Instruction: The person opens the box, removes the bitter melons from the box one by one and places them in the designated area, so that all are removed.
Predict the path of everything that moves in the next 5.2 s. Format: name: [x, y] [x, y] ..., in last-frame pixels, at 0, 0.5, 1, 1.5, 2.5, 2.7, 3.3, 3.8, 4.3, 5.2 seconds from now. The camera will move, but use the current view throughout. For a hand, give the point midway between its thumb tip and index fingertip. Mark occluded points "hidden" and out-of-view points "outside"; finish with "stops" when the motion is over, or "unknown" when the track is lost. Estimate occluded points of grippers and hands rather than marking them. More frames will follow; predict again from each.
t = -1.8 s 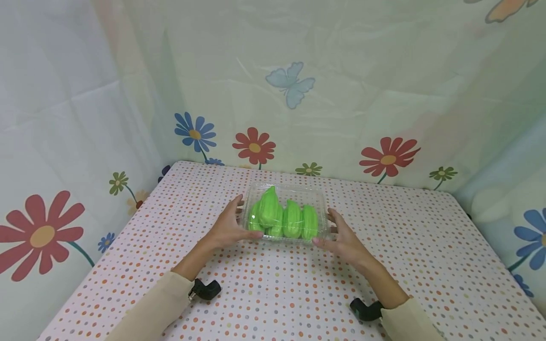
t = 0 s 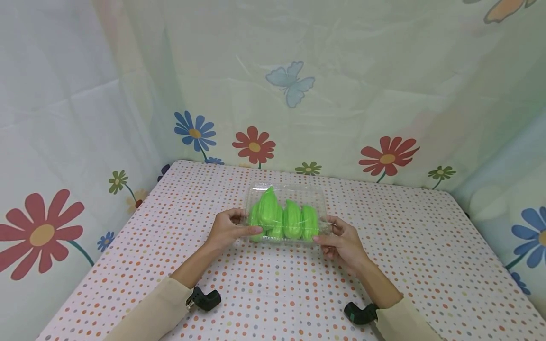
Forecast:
left hand: [267, 223] [267, 224] [267, 230] [265, 233] [261, 232] [255, 222] [255, 206] [256, 200] [258, 203] [257, 210]
right hand: [329, 227] [329, 232] [330, 238] [330, 240] [334, 225] [336, 218] [336, 199] [336, 188] [336, 180] [340, 170]

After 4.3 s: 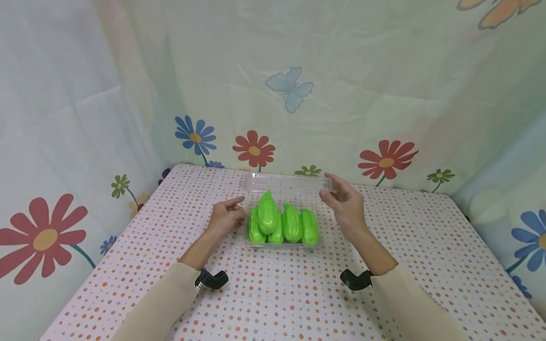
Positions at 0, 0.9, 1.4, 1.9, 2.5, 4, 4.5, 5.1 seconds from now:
left hand: [257, 206] [256, 213] stops
right hand: [335, 183] [338, 173] [337, 179] [334, 185] [332, 194] [340, 191] [342, 193] [308, 204]

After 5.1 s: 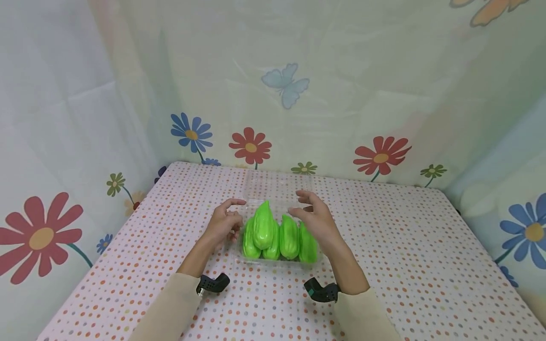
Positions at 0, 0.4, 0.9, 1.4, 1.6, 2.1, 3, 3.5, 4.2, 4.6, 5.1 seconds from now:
green bitter melon: [264, 226] [264, 226] [263, 225] [258, 224] [257, 224] [256, 223] [269, 213] [281, 209] [305, 203] [315, 204] [325, 206]
right hand: [305, 200] [288, 209] [275, 214] [268, 217] [267, 218] [267, 219] [280, 209] [293, 205] [318, 196] [330, 197] [341, 199]

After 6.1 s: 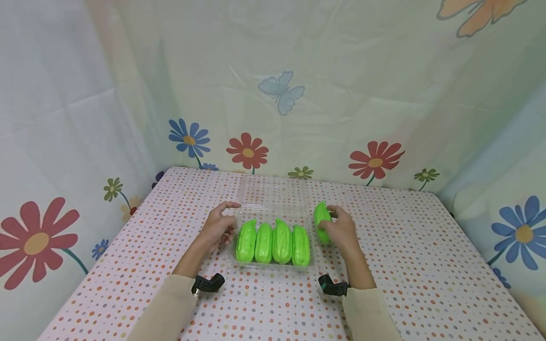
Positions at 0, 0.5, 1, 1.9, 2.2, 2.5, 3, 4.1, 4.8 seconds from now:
right hand: [336, 215] [335, 218] [335, 219] [338, 213] [335, 208] [328, 207] [313, 209] [291, 223] [289, 229]

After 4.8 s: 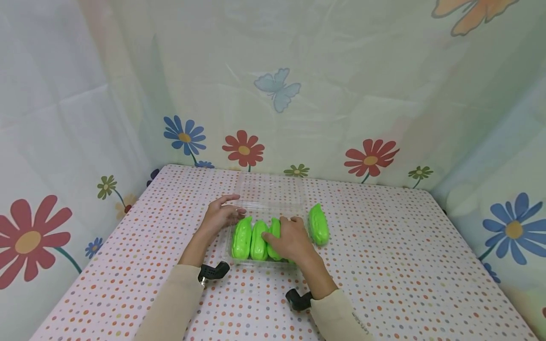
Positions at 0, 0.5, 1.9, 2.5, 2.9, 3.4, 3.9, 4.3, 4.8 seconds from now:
green bitter melon: [275, 240] [275, 237] [295, 220] [299, 215] [308, 213] [318, 210] [328, 210] [332, 210] [335, 210]
right hand: [285, 226] [286, 222] [305, 204] [312, 200] [322, 197] [330, 195] [342, 195] [345, 195] [350, 197]

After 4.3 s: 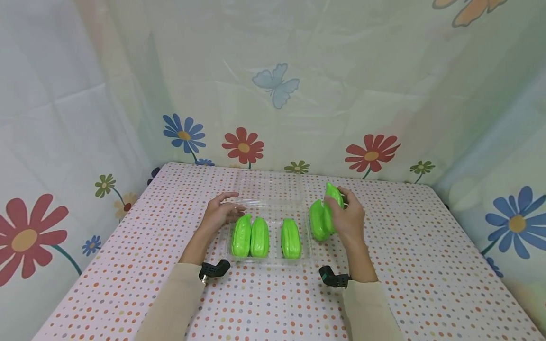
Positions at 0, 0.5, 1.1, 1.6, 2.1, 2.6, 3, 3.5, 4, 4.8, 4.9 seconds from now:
green bitter melon: [333, 207] [336, 207] [339, 207] [340, 210] [338, 214] [336, 217] [334, 218] stops
right hand: [346, 191] [351, 193] [355, 194] [355, 198] [353, 201] [350, 205] [350, 206] [348, 207] [349, 208] [355, 201] [356, 199]

